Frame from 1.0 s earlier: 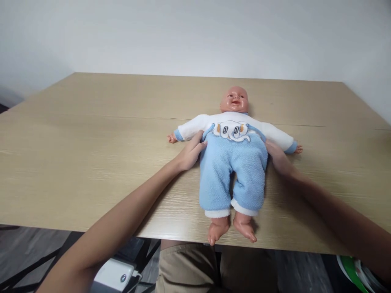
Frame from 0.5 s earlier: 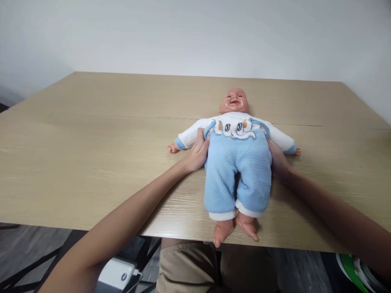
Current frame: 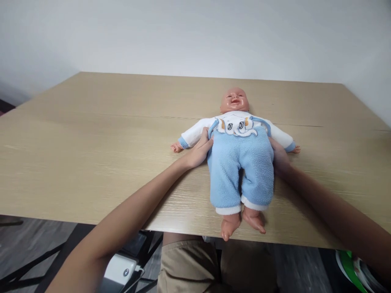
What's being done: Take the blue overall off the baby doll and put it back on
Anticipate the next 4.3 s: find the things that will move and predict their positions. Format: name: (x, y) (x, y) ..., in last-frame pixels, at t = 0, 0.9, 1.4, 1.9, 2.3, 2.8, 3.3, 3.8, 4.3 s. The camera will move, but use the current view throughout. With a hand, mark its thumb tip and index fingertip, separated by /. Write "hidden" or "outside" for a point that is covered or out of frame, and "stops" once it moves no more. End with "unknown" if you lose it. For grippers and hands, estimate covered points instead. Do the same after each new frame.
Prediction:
baby doll in white top: (239, 145) (237, 148) (237, 148) (240, 149) (239, 149) (238, 152) (238, 152) (236, 152) (234, 152)
blue overall with elephant bib: (241, 160) (237, 162) (236, 161) (235, 162) (234, 163) (230, 166) (228, 167) (233, 165) (233, 165)
left hand: (219, 137)/(214, 137) (217, 133)/(215, 138) (204, 126)/(205, 128) (204, 131)/(206, 131) (204, 133)/(206, 131) (197, 142)/(199, 134) (195, 137)/(197, 131) (194, 122)/(196, 126) (196, 119)/(200, 124)
right hand: (260, 133)/(259, 141) (266, 134)/(271, 142) (250, 106)/(255, 118) (198, 108)/(199, 112) (207, 116)/(202, 107) (216, 119)/(207, 113) (213, 123)/(205, 118) (214, 128)/(209, 122) (208, 122)/(221, 129)

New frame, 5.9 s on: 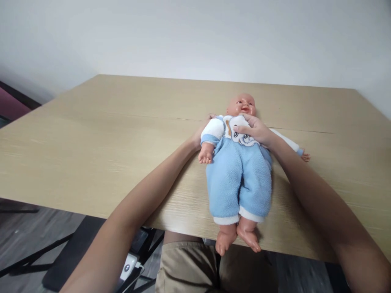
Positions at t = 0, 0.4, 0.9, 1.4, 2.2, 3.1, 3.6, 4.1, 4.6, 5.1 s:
right hand: (230, 131)/(235, 125) (232, 126)/(235, 122) (234, 122)/(233, 117) (229, 121)/(238, 120) (237, 122)/(246, 125) (275, 148)/(279, 137) (287, 163)/(290, 150) unknown

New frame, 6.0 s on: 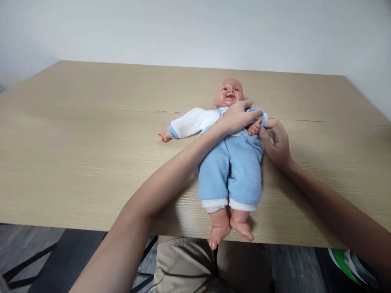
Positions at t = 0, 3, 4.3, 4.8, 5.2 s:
left hand: (258, 114)/(252, 117) (251, 110)/(251, 109) (241, 107)/(240, 107) (216, 117)/(215, 117) (209, 125)/(201, 133)
right hand: (261, 130)/(258, 132) (257, 113)/(256, 117) (289, 138)/(291, 127) (260, 141)/(257, 137) (260, 127)/(263, 133)

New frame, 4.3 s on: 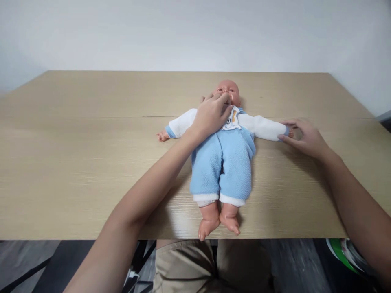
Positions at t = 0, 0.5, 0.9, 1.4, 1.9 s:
left hand: (230, 108)/(230, 108) (205, 119)/(205, 119) (199, 127)/(193, 136) (198, 128)/(195, 130) (250, 118)/(253, 110)
right hand: (278, 136)/(280, 125) (250, 140)/(248, 136) (249, 127)/(253, 132) (249, 139)/(252, 136) (267, 139)/(270, 123)

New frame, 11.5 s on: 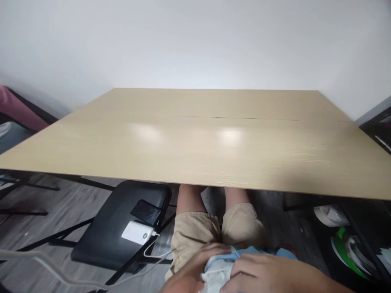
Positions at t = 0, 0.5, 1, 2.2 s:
baby doll in white top: (227, 273) (237, 275) (238, 273) (244, 292)
blue overall with elephant bib: (254, 254) (266, 261) (264, 259) outside
left hand: (223, 277)/(233, 255) outside/(239, 271) outside/(229, 263) outside/(228, 281)
right hand: outside outside outside (221, 270)/(216, 257)

